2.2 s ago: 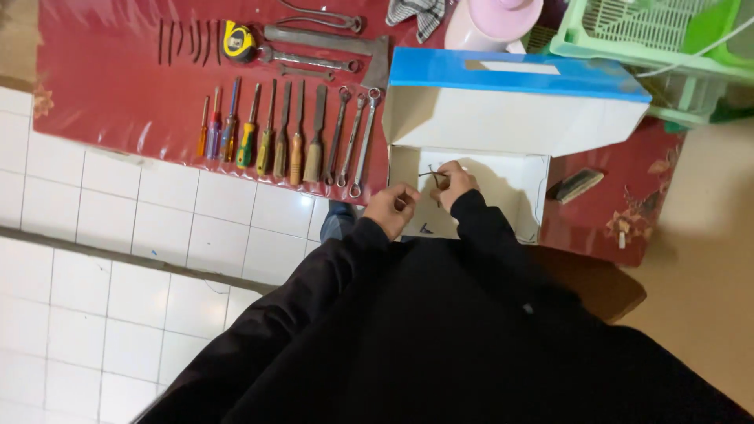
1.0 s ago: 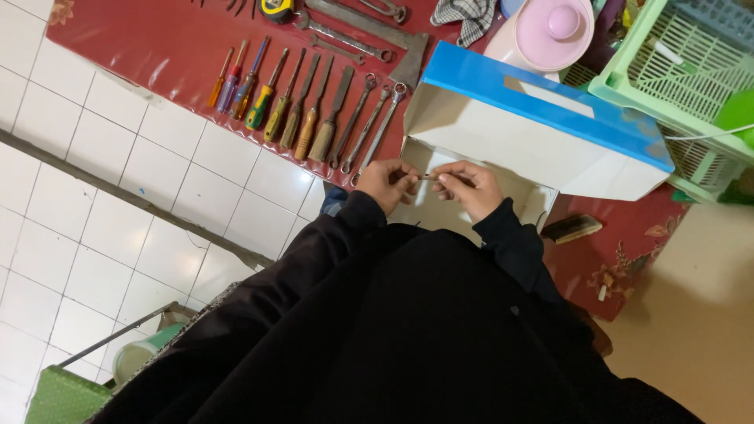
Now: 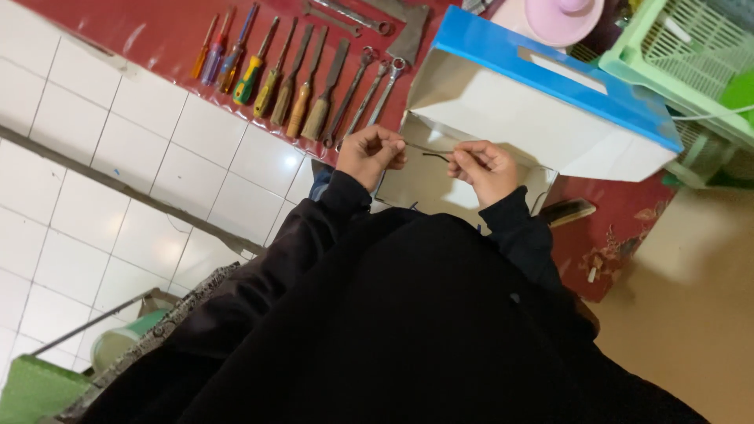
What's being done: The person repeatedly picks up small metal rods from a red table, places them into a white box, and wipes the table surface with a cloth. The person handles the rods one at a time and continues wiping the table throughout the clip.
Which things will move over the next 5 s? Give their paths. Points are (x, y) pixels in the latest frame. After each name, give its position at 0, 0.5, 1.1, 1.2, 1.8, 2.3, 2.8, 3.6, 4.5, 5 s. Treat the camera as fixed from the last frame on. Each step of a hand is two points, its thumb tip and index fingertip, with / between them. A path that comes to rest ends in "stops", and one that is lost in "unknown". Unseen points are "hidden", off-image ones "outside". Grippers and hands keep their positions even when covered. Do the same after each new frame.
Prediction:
bent dark metal rod: (442, 157) (370, 155) (252, 132) (232, 125) (152, 68) outside outside hidden outside outside
left hand: (399, 143)/(401, 143) (327, 163)/(332, 172) (189, 138)/(200, 151) (163, 130)/(175, 144) (71, 71)/(83, 82) outside outside (123, 44)/(126, 43) (311, 190)/(308, 188) (378, 167)/(378, 165)
right hand: (460, 154)/(457, 149) (392, 154)/(391, 161) (250, 114)/(248, 112) (216, 101)/(216, 97) (97, 44)/(98, 40) outside outside (107, 41)/(119, 39) (293, 203)/(305, 202) (413, 183)/(428, 175)

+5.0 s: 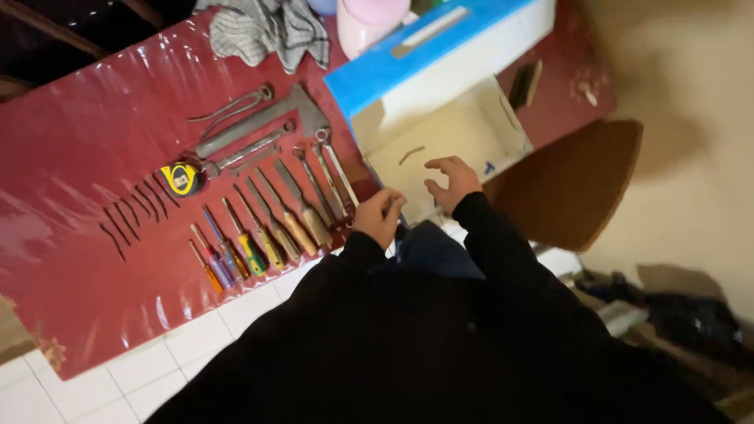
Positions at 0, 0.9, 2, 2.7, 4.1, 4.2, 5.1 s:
short bent dark metal rod: (411, 153) (418, 157) (339, 410) outside (57, 300) (46, 301) (55, 287)
left hand: (402, 200)/(400, 199) (417, 190)/(415, 189) outside outside (42, 295)/(45, 297) (33, 303)/(37, 302) (171, 329)/(175, 323)
right hand: (430, 178)/(431, 161) (420, 156)/(420, 153) (353, 393)/(348, 394) outside (53, 376)/(62, 359) (52, 373)/(58, 354) (191, 340)/(191, 322)

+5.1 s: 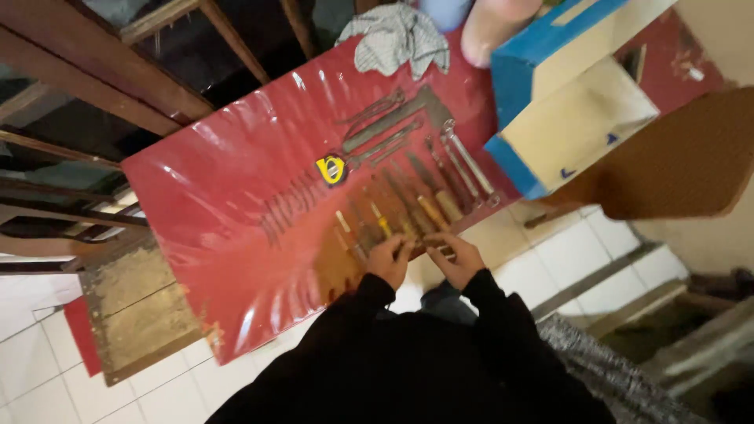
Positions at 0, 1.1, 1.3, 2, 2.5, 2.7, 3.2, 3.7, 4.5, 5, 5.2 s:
checkered gray and white cloth: (396, 41) (392, 35) (386, 42) (456, 200) (601, 156) (572, 147) (503, 215) (540, 183) (499, 181) (510, 211) (509, 217)
left hand: (411, 242)/(408, 240) (364, 86)/(362, 90) (354, 74)/(350, 76) (476, 127)/(466, 112) (560, 179)/(546, 141) (571, 192)/(547, 143) (548, 181)/(541, 136) (555, 185)/(522, 138) (531, 172)/(529, 132) (549, 185)/(526, 136) (562, 187)/(528, 133)
right hand: (428, 253)/(423, 239) (380, 41)/outside (374, 47)/(382, 16) (469, 170)/(470, 126) (617, 131)/(628, 104) (581, 145)/(599, 118) (536, 200)/(528, 194) (542, 185)/(525, 178) (520, 185)/(511, 159) (535, 193)/(512, 192) (535, 204)/(517, 207)

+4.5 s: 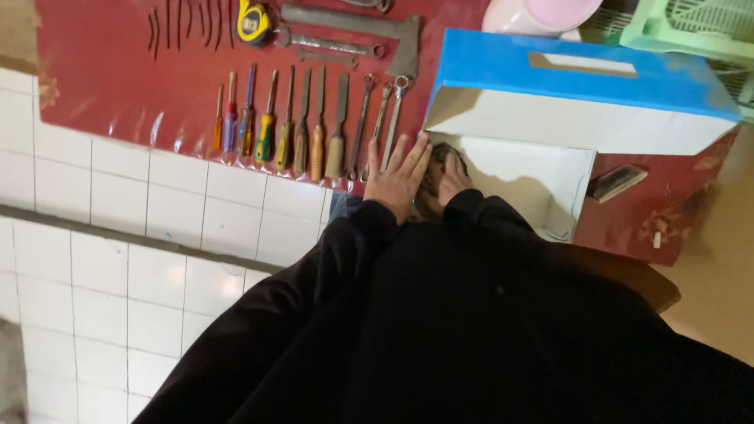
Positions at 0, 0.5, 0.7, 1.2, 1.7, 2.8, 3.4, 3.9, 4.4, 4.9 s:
checkered gray and white cloth: (441, 171) (429, 204) (428, 207) (444, 193) (437, 207) (540, 193) (492, 186) (525, 182) (511, 166) (491, 172)
left hand: (405, 184)/(427, 142) (417, 208)/(430, 145) (419, 219)/(432, 143) (418, 226)/(431, 149) (420, 205)/(434, 155) (424, 237)/(439, 161) (441, 252)/(454, 176) (440, 241)/(440, 174) (439, 213)/(426, 205) (433, 211)/(426, 202)
right hand: (428, 188)/(440, 158) (435, 206)/(422, 189) (434, 215)/(421, 205) (443, 202)/(432, 183) (428, 210)/(424, 206) (542, 202)/(548, 193) (468, 207)/(458, 177) (510, 199)/(487, 177) (494, 191)/(484, 193) (470, 202)/(453, 197)

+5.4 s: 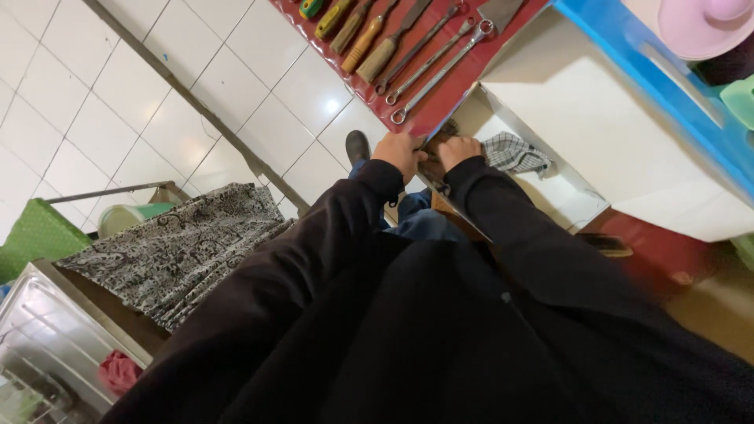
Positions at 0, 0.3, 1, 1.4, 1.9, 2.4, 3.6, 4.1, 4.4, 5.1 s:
checkered gray and white cloth: (489, 155) (486, 157) (502, 170) (501, 168) (496, 165) (497, 185) (504, 192) (565, 310) (558, 334) (601, 294)
small scrub brush: (606, 245) (606, 245) (606, 245) (606, 245) (606, 245) (606, 245) (606, 245) (606, 245) (606, 245) (647, 274)
left hand: (424, 156)/(424, 146) (429, 150)/(424, 149) (418, 153)/(417, 150) (415, 153)/(415, 149) (422, 151)/(418, 148) (426, 153)/(423, 150) (430, 160)/(430, 153) (476, 201)/(496, 166) (524, 263)/(540, 253) (544, 262)/(553, 254)
right hand: (432, 156)/(438, 150) (452, 149)/(458, 144) (448, 179)/(438, 168) (446, 176)/(430, 161) (451, 177)/(424, 166) (469, 204)/(473, 161) (464, 194)/(469, 176) (638, 339)/(672, 338) (631, 371)/(643, 392) (615, 267)/(659, 267)

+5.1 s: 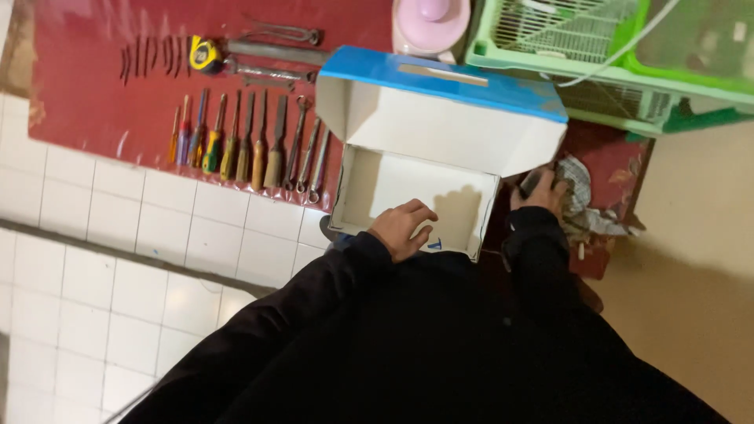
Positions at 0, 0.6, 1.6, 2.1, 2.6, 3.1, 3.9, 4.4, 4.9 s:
short bent dark metal rod: (121, 64) (121, 64) (121, 64) (121, 64) (97, 55) (99, 55) (105, 170) (178, 258) (247, 310)
small scrub brush: (534, 180) (531, 197) (210, 192) (122, 142) (138, 126) (65, 110) (124, 188) (159, 280) (246, 335)
left hand: (428, 231)/(433, 220) (357, 229)/(363, 220) (114, 220)/(121, 215) (43, 145)/(50, 143) (63, 50)/(63, 46) (58, 46)/(57, 49) (43, 169)/(55, 164) (130, 266)/(135, 269) (209, 323)/(207, 323)
right hand: (513, 190)/(543, 168) (535, 193)/(562, 168) (170, 187)/(182, 172) (74, 130)/(90, 114) (94, 109)/(110, 94) (5, 90)/(30, 78) (65, 177)/(96, 171) (121, 286)/(146, 298) (221, 340)/(236, 348)

